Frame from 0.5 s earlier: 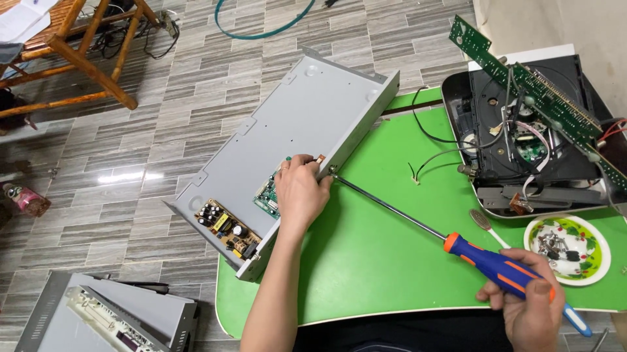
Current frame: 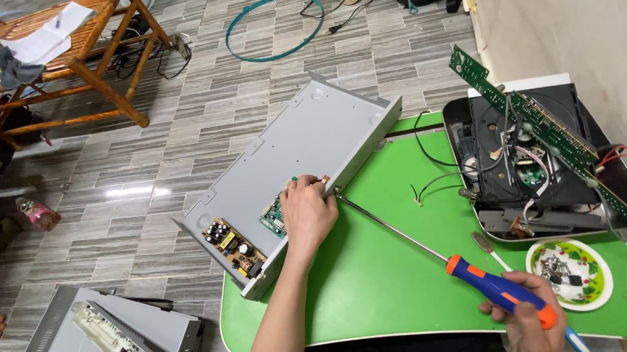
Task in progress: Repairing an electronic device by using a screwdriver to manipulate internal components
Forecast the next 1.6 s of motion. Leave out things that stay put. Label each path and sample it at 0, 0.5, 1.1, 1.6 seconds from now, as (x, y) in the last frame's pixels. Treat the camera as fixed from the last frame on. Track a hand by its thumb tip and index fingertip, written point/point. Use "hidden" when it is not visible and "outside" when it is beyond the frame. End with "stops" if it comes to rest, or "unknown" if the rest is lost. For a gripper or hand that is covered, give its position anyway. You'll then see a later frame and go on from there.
right hand: (524, 297)/(509, 276) (523, 307)/(513, 276) (525, 306)/(508, 274) (511, 318)/(515, 280)

